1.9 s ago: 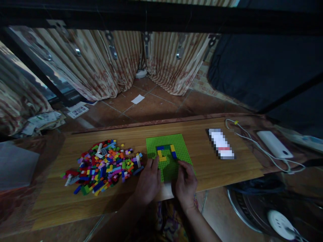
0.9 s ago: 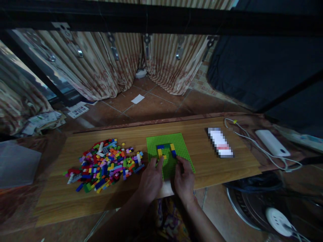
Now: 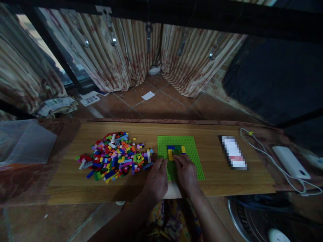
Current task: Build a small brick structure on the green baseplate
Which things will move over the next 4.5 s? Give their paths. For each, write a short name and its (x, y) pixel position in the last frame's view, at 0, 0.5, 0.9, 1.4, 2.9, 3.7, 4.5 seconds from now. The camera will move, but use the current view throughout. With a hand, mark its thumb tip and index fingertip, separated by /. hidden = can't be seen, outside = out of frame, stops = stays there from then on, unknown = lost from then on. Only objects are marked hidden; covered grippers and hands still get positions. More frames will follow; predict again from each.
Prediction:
left hand: (163, 174)/(168, 161) (166, 174)/(171, 158) (168, 168)/(171, 158) (166, 168)/(170, 159) (158, 191)/(166, 190) (103, 193)/(113, 189) (102, 190)/(112, 187)
right hand: (176, 158)/(172, 156) (175, 161)/(172, 156) (175, 166)/(170, 156) (182, 166)/(173, 154) (159, 141)/(161, 131) (148, 138)/(146, 137) (116, 150)/(113, 147)

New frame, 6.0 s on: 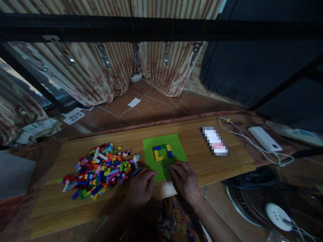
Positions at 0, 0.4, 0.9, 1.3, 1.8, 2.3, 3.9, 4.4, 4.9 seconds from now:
grey brick: (170, 170) (170, 170) (165, 157) stops
left hand: (153, 176)/(158, 176) (155, 174)/(160, 174) (157, 161)/(160, 157) (161, 159)/(163, 158) (162, 158)/(163, 161) (162, 158)/(162, 161) unknown
right hand: (173, 171)/(170, 167) (173, 172)/(171, 167) (166, 158)/(164, 156) (166, 158)/(164, 156) (166, 159)/(165, 155) (169, 153)/(174, 156) (182, 140)/(173, 135) (177, 143)/(172, 136) (172, 147)/(172, 140)

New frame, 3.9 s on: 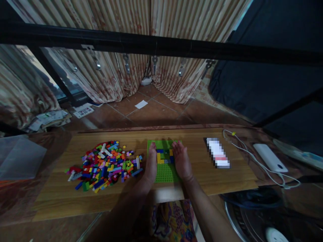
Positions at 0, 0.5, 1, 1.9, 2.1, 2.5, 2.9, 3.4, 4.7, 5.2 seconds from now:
right hand: (186, 147)/(178, 142) (181, 150)/(176, 142) (175, 152)/(176, 146) (168, 171)/(163, 163) (169, 172)/(162, 162) (180, 173)/(175, 164) (179, 163)/(179, 153) (172, 164)/(169, 146) (175, 162)/(176, 146) (175, 160)/(174, 148)

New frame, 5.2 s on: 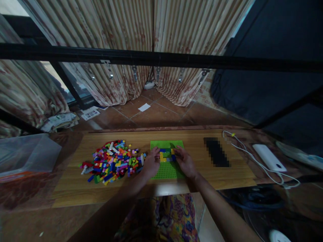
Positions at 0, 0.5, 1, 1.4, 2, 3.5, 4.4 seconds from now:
long light blue brick: (140, 169) (140, 169) (140, 169) (140, 169) (139, 172) (134, 182) (130, 180)
left hand: (158, 159)/(159, 147) (157, 169)/(157, 155) (160, 171)/(159, 155) (146, 199)/(153, 198) (136, 191)/(141, 189) (138, 188)/(137, 192) (133, 177)/(134, 186)
right hand: (176, 158)/(175, 146) (172, 165)/(168, 159) (174, 163)/(170, 158) (157, 175)/(153, 173) (144, 172)/(140, 170) (136, 180)/(136, 183) (133, 178)/(135, 183)

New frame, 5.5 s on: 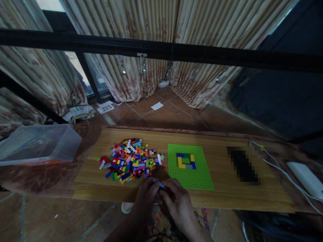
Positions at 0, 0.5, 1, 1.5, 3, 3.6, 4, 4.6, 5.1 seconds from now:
long light blue brick: (159, 184) (181, 168) stops
left hand: (161, 183)/(161, 185) (175, 172)/(177, 170) (176, 166)/(179, 172) (179, 164)/(177, 168) (174, 155)/(174, 151) (172, 156)/(174, 154) (164, 187)/(167, 185) (142, 195)/(144, 191) (139, 195)/(143, 192)
right hand: (164, 190)/(160, 186) (187, 170)/(184, 169) (188, 169)/(186, 168) (189, 165)/(188, 165) (201, 162)/(197, 156) (188, 167)/(187, 153) (182, 169)/(177, 151) (167, 170)/(164, 159) (162, 165)/(158, 154)

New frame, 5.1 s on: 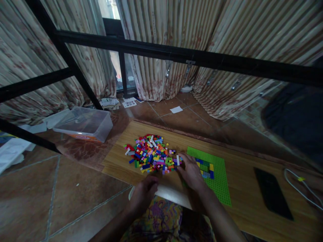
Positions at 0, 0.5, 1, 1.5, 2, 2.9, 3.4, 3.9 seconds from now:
long white brick: (178, 160) (173, 159) (177, 157) (164, 187) (171, 184) (181, 174) stops
small purple brick: (181, 159) (176, 163) (180, 162) (168, 196) (185, 187) (209, 175) stops
left hand: (156, 186)/(159, 185) (158, 183)/(159, 182) (161, 180)/(159, 177) (167, 190)/(165, 195) (171, 182)/(168, 186) (195, 186)/(197, 181) (199, 185)/(203, 176) (197, 181)/(201, 174)
right hand: (180, 166)/(177, 154) (176, 165)/(172, 158) (180, 163)/(176, 159) (169, 193)/(167, 193) (204, 187)/(202, 184) (213, 178)/(209, 175) (213, 179)/(209, 177) (214, 178)/(211, 178)

